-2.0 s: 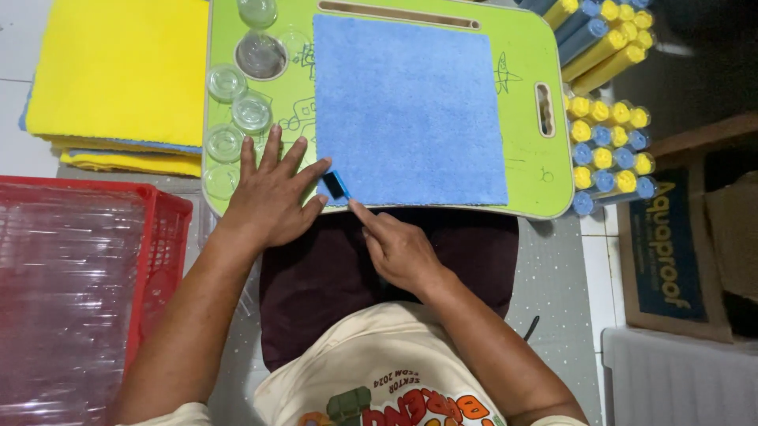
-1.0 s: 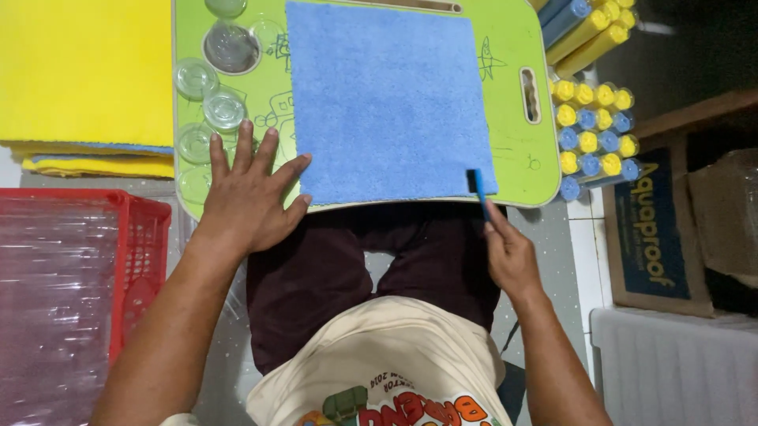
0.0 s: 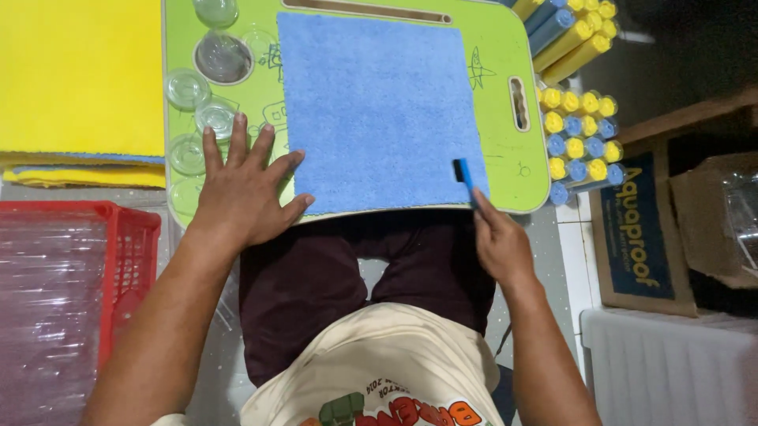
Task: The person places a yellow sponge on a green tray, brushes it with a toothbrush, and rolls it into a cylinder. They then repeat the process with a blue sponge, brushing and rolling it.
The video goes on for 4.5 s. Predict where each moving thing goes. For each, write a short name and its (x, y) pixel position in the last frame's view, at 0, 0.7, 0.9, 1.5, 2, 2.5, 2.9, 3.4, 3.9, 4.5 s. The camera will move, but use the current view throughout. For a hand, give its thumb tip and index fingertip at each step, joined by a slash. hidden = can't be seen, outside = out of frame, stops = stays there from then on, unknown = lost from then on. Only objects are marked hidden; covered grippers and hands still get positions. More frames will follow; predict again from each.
blue toothbrush: (473, 198) (371, 175) (448, 179) (327, 155) (502, 165) (335, 139) (490, 151) (331, 121) (498, 138) (363, 114)
left hand: (312, 199)/(299, 157) (308, 187)/(296, 150) (307, 187)/(296, 151) (309, 184)/(303, 153) (308, 183)/(302, 152) (307, 165)/(303, 137) (307, 166)/(303, 139) (311, 149)/(308, 125) (312, 150)/(308, 124) (313, 136)/(307, 111)
right hand: (479, 218)/(474, 189) (392, 202)/(372, 174) (461, 204)/(449, 172) (347, 177)/(326, 152) (508, 185)/(503, 154) (352, 162)/(333, 138) (495, 170)/(489, 144) (347, 145)/(327, 117) (505, 159)/(499, 131) (375, 136)/(360, 111)

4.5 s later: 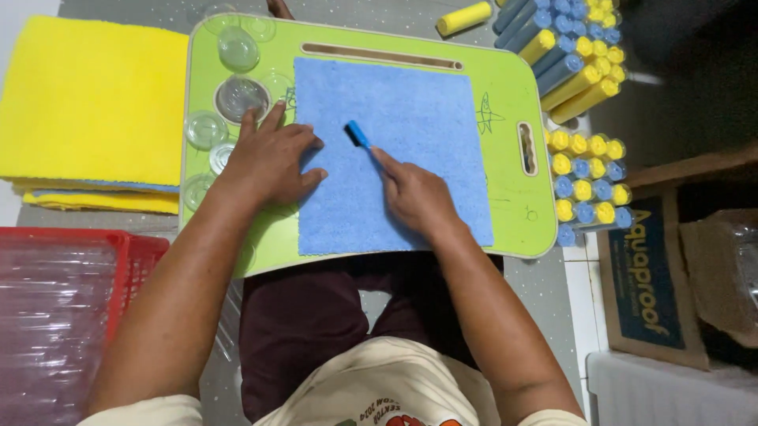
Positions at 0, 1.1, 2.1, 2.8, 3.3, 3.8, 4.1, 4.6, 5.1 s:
blue toothbrush: (374, 155) (414, 143) (457, 139) (370, 116) (461, 104) (402, 97) (492, 113) (497, 145) (504, 170)
left hand: (325, 175)/(320, 149) (325, 157)/(319, 136) (325, 145)/(321, 123) (326, 132)/(323, 111) (332, 123)/(328, 106) (329, 122)/(323, 91) (329, 122)/(322, 90) (361, 214)/(363, 180) (345, 268)/(345, 243)
right hand: (386, 177)/(372, 152) (426, 165)/(414, 137) (466, 159)/(458, 133) (380, 139)/(369, 114) (467, 129)/(461, 98) (409, 119)/(401, 93) (495, 125)/(492, 104) (500, 157)/(499, 155) (458, 266)/(468, 232)

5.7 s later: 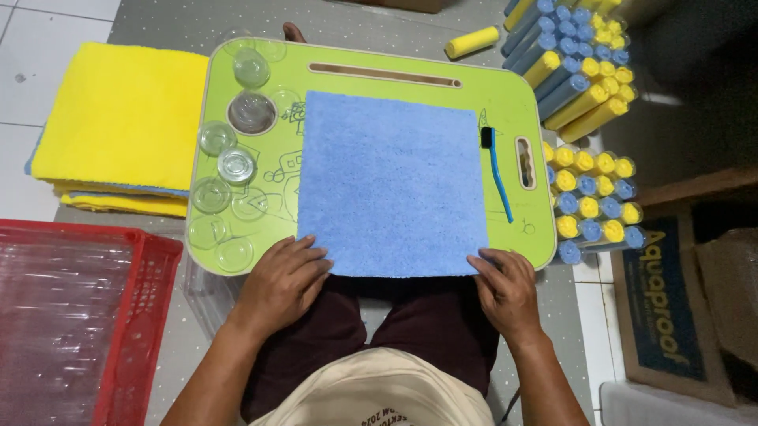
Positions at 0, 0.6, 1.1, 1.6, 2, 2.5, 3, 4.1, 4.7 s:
blue cloth: (393, 187) (398, 150) (395, 147) (393, 143) (391, 139) (401, 172) (402, 159) (399, 158) (423, 158)
left hand: (330, 273)/(331, 266) (332, 123)/(332, 113) (329, 96)/(324, 97) (327, 91)/(321, 91) (398, 143)/(376, 117) (406, 179)/(401, 140) (432, 170)/(422, 142) (410, 197)/(398, 160) (439, 196)/(424, 161)
right hand: (477, 273)/(469, 259) (501, 144)/(497, 133) (472, 118)/(471, 111) (474, 115)/(476, 111) (430, 124)/(430, 107) (448, 169)/(459, 164) (458, 169)/(464, 158) (409, 184)/(405, 157) (435, 186)/(432, 160)

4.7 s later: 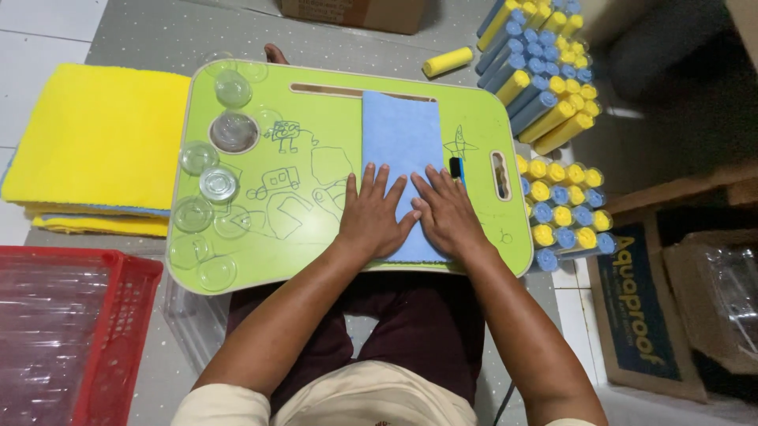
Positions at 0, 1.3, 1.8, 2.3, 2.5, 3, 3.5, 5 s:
clear plastic tube: hidden outside outside outside outside (299, 176) (297, 170) (314, 159)
left hand: (420, 212)/(404, 179) outside outside outside (71, 389)/outside (329, 238)/(326, 194) (298, 232)/(300, 188) (397, 186)/(397, 173)
right hand: (416, 202)/(412, 177) (81, 392)/(53, 386) (21, 416)/outside outside (24, 362)/outside (340, 213)/(327, 187) (312, 224)/(304, 187) (466, 195)/(460, 175)

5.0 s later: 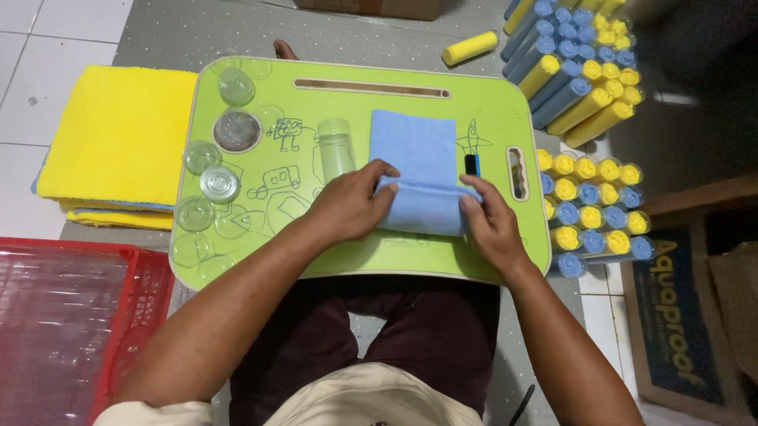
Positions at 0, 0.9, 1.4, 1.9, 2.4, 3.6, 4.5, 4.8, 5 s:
blue cloth: (417, 175) (413, 165) (414, 161) (419, 168) (417, 164) (422, 196) (422, 195) stops
left hand: (391, 192)/(394, 177) (435, 224)/(425, 182) (439, 215)/(425, 175) (442, 222)/(429, 179) (423, 198)/(425, 178) (393, 191)/(389, 194) (401, 218)/(400, 208) (398, 207)/(390, 200) (395, 197)/(396, 185)
right hand: (470, 200)/(464, 178) (444, 169)/(447, 163) (432, 181)/(428, 173) (420, 135)/(424, 115) (429, 132)/(430, 120) (457, 196)/(452, 199) (437, 230)/(442, 209) (442, 212)/(441, 202) (452, 199)/(446, 184)

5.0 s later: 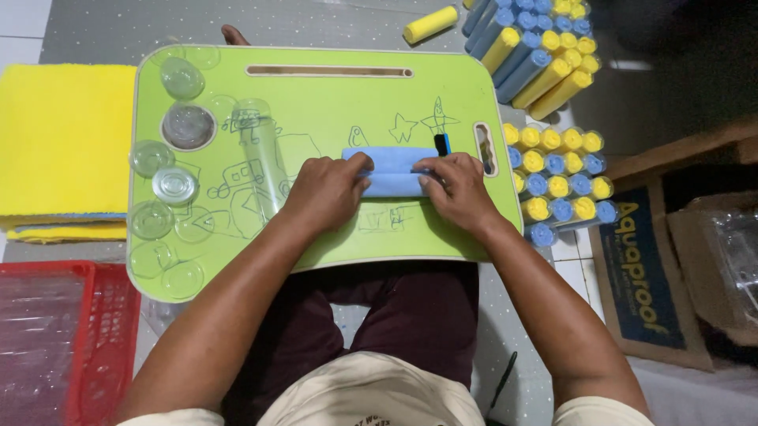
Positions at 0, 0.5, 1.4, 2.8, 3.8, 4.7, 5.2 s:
blue cloth: (392, 173) (392, 169) (389, 167) (393, 158) (388, 161) (362, 259) (336, 251)
left hand: (367, 183)/(366, 170) (374, 201)/(361, 181) (371, 181)/(367, 168) (377, 177)/(376, 157) (374, 175)/(374, 149) (355, 276)/(348, 245) (285, 170)/(245, 144)
right hand: (424, 180)/(417, 166) (424, 180)/(419, 178) (397, 186)/(401, 175) (390, 176)/(393, 156) (394, 172)/(392, 135) (372, 269)/(362, 242) (351, 265)/(344, 242)

